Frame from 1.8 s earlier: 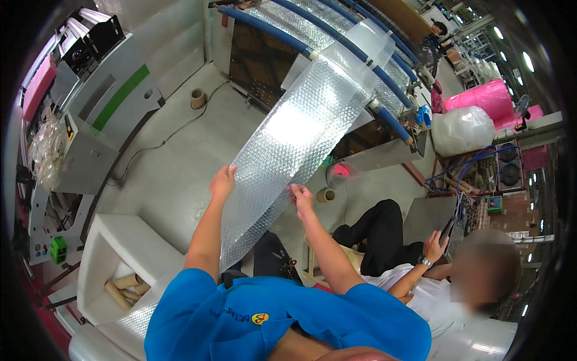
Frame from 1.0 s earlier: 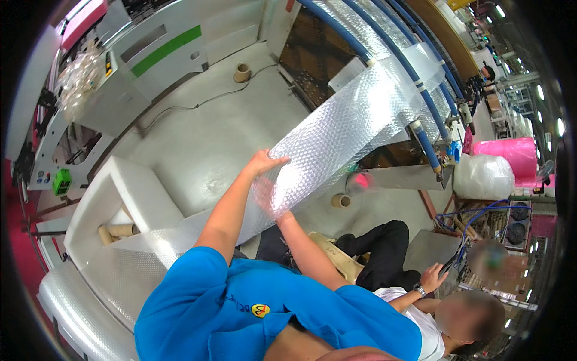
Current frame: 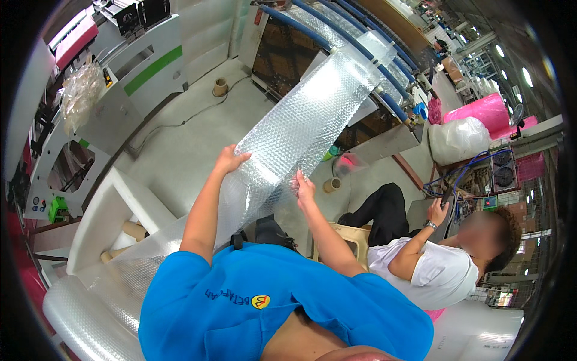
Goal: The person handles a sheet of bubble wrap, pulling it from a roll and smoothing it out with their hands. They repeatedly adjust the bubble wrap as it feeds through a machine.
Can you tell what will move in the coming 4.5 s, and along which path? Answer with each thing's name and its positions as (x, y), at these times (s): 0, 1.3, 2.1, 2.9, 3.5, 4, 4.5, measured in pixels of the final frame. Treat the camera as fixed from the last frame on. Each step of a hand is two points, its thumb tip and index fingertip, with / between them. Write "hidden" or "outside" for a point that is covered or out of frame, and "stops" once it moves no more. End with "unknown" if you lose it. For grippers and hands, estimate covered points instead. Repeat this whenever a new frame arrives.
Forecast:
long clear bubble wrap sheet: (288, 144) (310, 116) (293, 136) (284, 145) (288, 137) (296, 126) (312, 112)
left hand: (250, 157)/(241, 151) (274, 129)/(263, 128) (253, 146)/(250, 157) (254, 172)/(244, 163) (243, 175)/(233, 162) (257, 164)/(242, 151) (283, 132)/(271, 122)
right hand: (300, 172)/(295, 176) (315, 147)/(311, 151) (267, 154)/(250, 155) (238, 197)/(230, 203) (290, 174)/(286, 178) (300, 164)/(296, 167) (324, 135)/(319, 136)

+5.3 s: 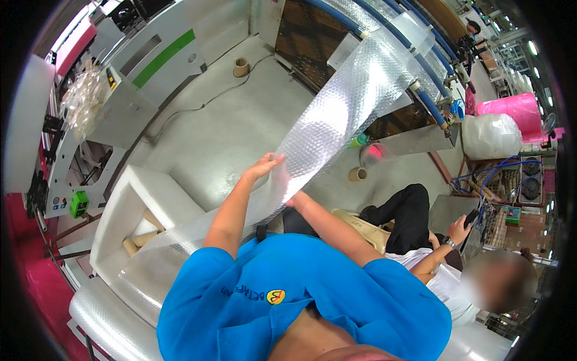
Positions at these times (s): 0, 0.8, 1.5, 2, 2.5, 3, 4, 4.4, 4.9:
long clear bubble wrap sheet: (311, 144) (294, 152) (313, 141) (340, 110) (335, 113) (326, 120) (305, 136) (318, 133) (336, 108)
left hand: (284, 157)/(273, 155) (262, 181)/(250, 165) (262, 177)/(251, 164) (302, 139)/(283, 123) (286, 132)/(272, 130) (275, 160)/(265, 150) (235, 169)/(229, 171) (236, 173)/(232, 178) (271, 134)/(262, 140)
right hand: (282, 162)/(264, 166) (298, 199)/(298, 204) (315, 177)/(309, 178) (342, 140)/(338, 140) (319, 164)/(316, 165) (305, 175)/(302, 174) (297, 195)/(293, 196) (295, 198)/(292, 200) (326, 157)/(323, 159)

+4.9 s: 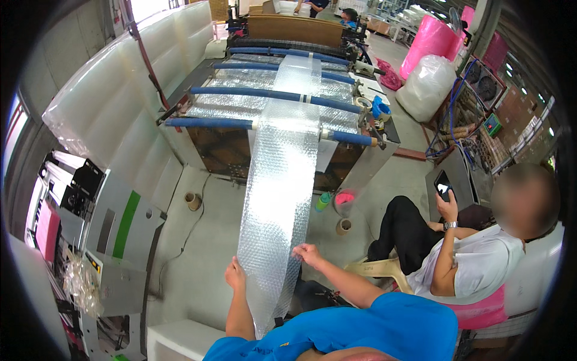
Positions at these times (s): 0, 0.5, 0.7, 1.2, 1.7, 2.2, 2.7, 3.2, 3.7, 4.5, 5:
long clear bubble wrap sheet: (278, 203) (281, 202) (276, 215) (267, 248) (272, 241) (278, 228) (281, 202) (278, 191) (277, 205) (268, 232) (272, 248)
left hand: (240, 258)/(237, 266) (257, 269)/(242, 266) (248, 268)/(236, 266) (231, 273)/(220, 270) (241, 270)/(231, 268) (246, 269)/(237, 273) (249, 255)/(240, 259) (246, 219)/(245, 226) (245, 253)/(251, 257) (244, 293)/(235, 288) (247, 299)/(243, 296)
right hand: (296, 248)/(294, 250) (294, 245)/(294, 244) (289, 267)/(288, 269) (290, 271)/(288, 274) (295, 267)/(296, 271) (294, 269)/(295, 273) (294, 257)/(294, 259) (298, 224)/(302, 222) (255, 275)/(251, 276) (266, 314)/(268, 317) (292, 282)/(293, 283)

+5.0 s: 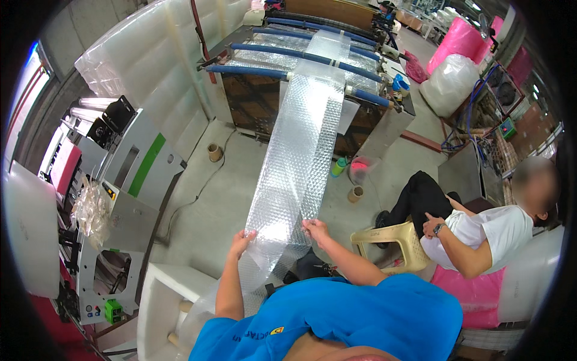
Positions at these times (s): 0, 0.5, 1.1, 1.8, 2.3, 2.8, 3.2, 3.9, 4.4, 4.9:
long clear bubble wrap sheet: (290, 185) (296, 168) (299, 152) (295, 175) (285, 187) (284, 191) (290, 175) (294, 143) (295, 137) (296, 162)
left hand: (258, 233)/(254, 232) (265, 240)/(258, 236) (270, 186)/(260, 188) (268, 208)/(254, 206) (255, 220)/(242, 216) (236, 216)/(237, 218) (244, 218)/(237, 227) (251, 184)/(250, 192) (261, 167)/(257, 172) (269, 204)/(253, 204)
right hand: (304, 221)/(305, 223) (301, 230)/(302, 231) (313, 174)/(313, 175) (303, 211)/(302, 214) (301, 214)/(301, 217) (303, 215)/(302, 219) (299, 219)/(298, 222) (304, 182)/(302, 185) (314, 160)/(311, 164) (303, 210)/(301, 214)

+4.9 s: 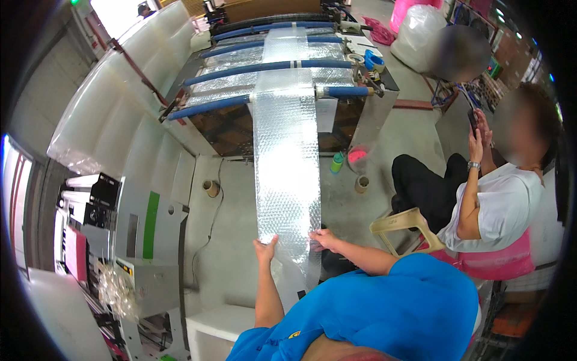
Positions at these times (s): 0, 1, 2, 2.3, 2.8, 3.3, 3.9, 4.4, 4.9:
long clear bubble wrap sheet: (288, 185) (281, 194) (284, 166) (283, 154) (278, 174) (286, 195) (283, 205) (288, 186) (288, 162)
left hand: (276, 237)/(261, 240) (262, 245)/(252, 245) (268, 203)/(258, 207) (264, 183)/(257, 188) (264, 229)/(268, 230) (274, 260)/(269, 255) (270, 261)/(258, 258) (274, 263)/(266, 266) (273, 222)/(267, 226)
right hand: (311, 232)/(310, 235) (307, 237)/(307, 241) (308, 193)/(311, 197) (314, 172)/(318, 171) (275, 229)/(262, 236) (278, 263)/(265, 272) (311, 230)/(311, 229) (313, 237)/(313, 239) (313, 195)/(312, 197)

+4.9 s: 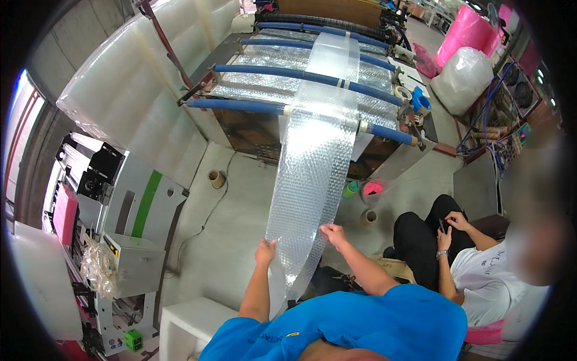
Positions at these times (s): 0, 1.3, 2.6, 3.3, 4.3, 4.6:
long clear bubble wrap sheet: (307, 185) (297, 243) (305, 214) (309, 181) (287, 251) (288, 248)
left hand: (275, 242)/(267, 243) (277, 284)/(264, 276) (280, 225)/(269, 218) (291, 182)/(281, 181) (253, 267)/(243, 263) (262, 270)/(248, 261)
right hand: (322, 227)/(320, 229) (272, 291)/(257, 293) (309, 272)/(307, 271) (326, 210)/(322, 209) (315, 274)/(311, 277) (312, 271)/(308, 274)

